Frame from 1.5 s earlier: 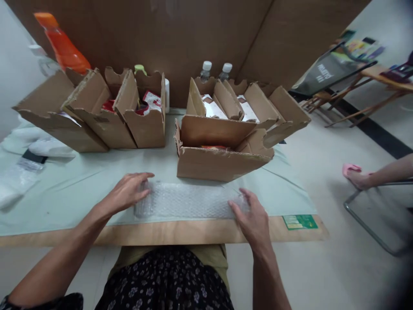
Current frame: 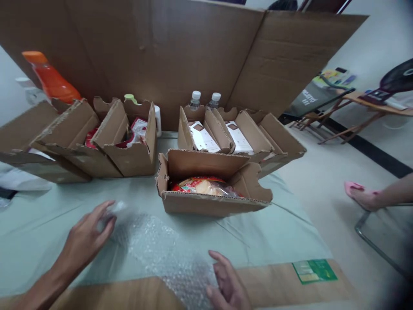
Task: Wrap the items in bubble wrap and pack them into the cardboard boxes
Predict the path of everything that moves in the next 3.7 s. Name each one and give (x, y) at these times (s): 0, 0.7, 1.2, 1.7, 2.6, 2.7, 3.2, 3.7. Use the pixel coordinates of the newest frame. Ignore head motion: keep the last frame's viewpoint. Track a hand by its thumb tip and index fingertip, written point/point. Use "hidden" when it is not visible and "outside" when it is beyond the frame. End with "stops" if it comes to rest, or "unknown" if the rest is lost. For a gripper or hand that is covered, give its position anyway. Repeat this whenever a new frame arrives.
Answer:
bubble wrap strip: (161, 251) (134, 249) (131, 231) (130, 244) (130, 230) (127, 246) (173, 306) (264, 170)
left hand: (113, 217)/(115, 204) (129, 286)/(137, 261) (126, 254)/(111, 228) (119, 263)/(125, 247) (99, 258)/(103, 243) (108, 273)/(114, 248) (156, 302)/(163, 257) (168, 216)/(176, 213)

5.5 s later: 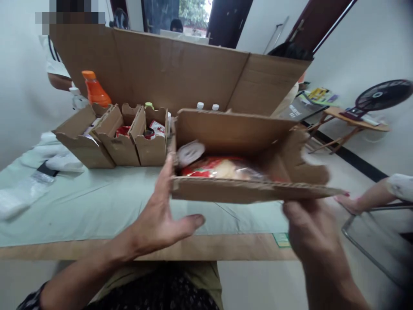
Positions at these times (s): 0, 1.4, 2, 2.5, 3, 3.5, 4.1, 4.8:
cardboard box with cracker packet: (239, 164) (150, 190) (164, 171) (172, 163) (181, 152) (178, 128) stops
cardboard box with maroon pouch: (152, 137) (152, 137) (152, 137) (152, 137) (152, 137) (152, 137) (152, 135) (191, 190)
bubble wrap strip: (190, 153) (129, 194) (148, 184) (160, 181) (171, 167) hidden hidden hidden
left hand: (198, 193)/(177, 148) (143, 220)/(135, 215) (163, 227)/(143, 203) (174, 233)/(169, 203) (188, 210)/(185, 185) (185, 205)/(191, 193) (170, 234)/(180, 220) (143, 216)/(127, 192)
right hand: (261, 185)/(252, 162) (182, 125)/(181, 126) (192, 166)/(193, 152) (194, 157)/(191, 150) (199, 165)/(191, 163) (200, 165)/(193, 167) (157, 141)/(155, 136) (240, 201)/(247, 180)

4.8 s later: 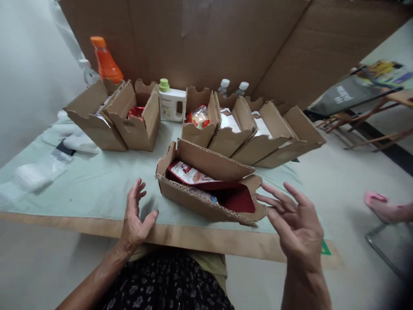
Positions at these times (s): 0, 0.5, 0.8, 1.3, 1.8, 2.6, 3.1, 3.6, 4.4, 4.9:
cardboard box with maroon pouch: (208, 186) (213, 171) (228, 155) (222, 158) stops
bubble wrap strip: (32, 177) (32, 177) (32, 177) (32, 177) (35, 173) (140, 198) (170, 204) (201, 214) (188, 206) (188, 205)
left hand: (155, 207)/(139, 180) (181, 193)/(172, 171) (189, 189)/(183, 163) (141, 210)/(149, 197) (46, 169)/(25, 165) (115, 204)/(128, 186) (160, 210)/(163, 180) (144, 207)/(143, 209) (175, 219)/(179, 200) (180, 218)/(184, 199)
right hand: (269, 208)/(282, 184) (225, 199)/(227, 193) (233, 184)/(236, 178) (221, 209)/(222, 198) unknown

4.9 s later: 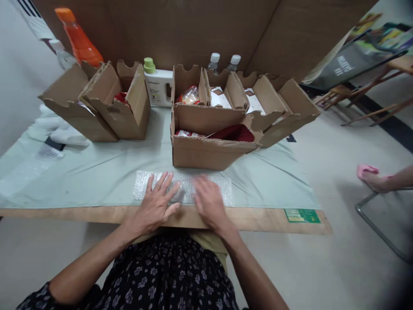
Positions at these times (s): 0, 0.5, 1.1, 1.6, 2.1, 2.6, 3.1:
bubble wrap strip: (184, 189) (183, 190) (154, 192) (146, 179) stops
left hand: (176, 201)/(179, 183) (147, 187)/(142, 182) (156, 154)/(159, 139) (141, 220)/(153, 198) (150, 195)/(148, 177) (150, 192)/(153, 184) (149, 190)/(150, 181)
right hand: (197, 192)/(194, 179) (226, 185)/(225, 178) (177, 219)/(168, 211) (174, 200)/(169, 197) (170, 203)/(161, 200) (168, 201)/(162, 195) (165, 197)/(161, 188)

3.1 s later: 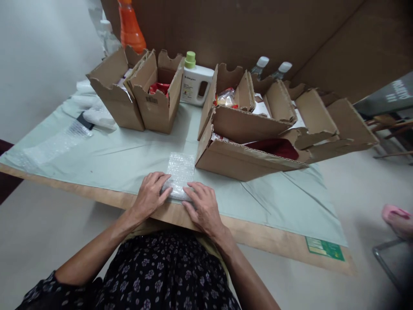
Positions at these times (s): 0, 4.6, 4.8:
cardboard box with maroon pouch: (248, 146) (287, 163) (200, 159)
bubble wrap strip: (179, 179) hidden (188, 168)
left hand: (169, 187)/(172, 178) (205, 158)/(206, 129) (164, 146)/(169, 137)
right hand: (185, 198)/(182, 188) (289, 217)/(291, 193) (212, 212)/(225, 185)

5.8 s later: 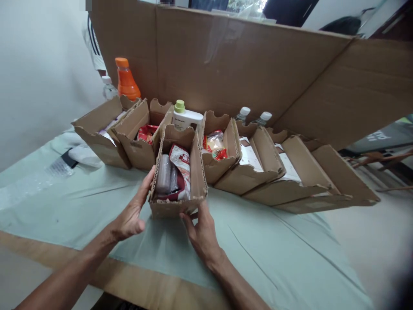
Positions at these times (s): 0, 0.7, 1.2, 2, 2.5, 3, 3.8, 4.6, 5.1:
cardboard box with maroon pouch: (177, 172) (181, 142) (176, 139) stops
cardboard box with red packets: (145, 134) (145, 134) (145, 135) (176, 243) (216, 209) (222, 200) stops
bubble wrap strip: (164, 175) (173, 137) (171, 135) stops
bubble wrap strip: (86, 157) (86, 157) (86, 157) (86, 157) (86, 157) (86, 157) (117, 201) (178, 290) (197, 257)
left hand: (149, 222)/(154, 170) (166, 168)/(164, 171) (135, 225)/(141, 216) (115, 253)/(121, 228) (170, 218)/(166, 193) (90, 180)/(87, 171) unknown
right hand: (183, 210)/(192, 186) (181, 209)/(176, 196) (148, 156)/(148, 135) (256, 280)/(256, 243) (226, 241)/(233, 229) (228, 249)/(228, 238) (228, 246)/(227, 237) (213, 290)/(211, 284) (226, 268)/(231, 243)

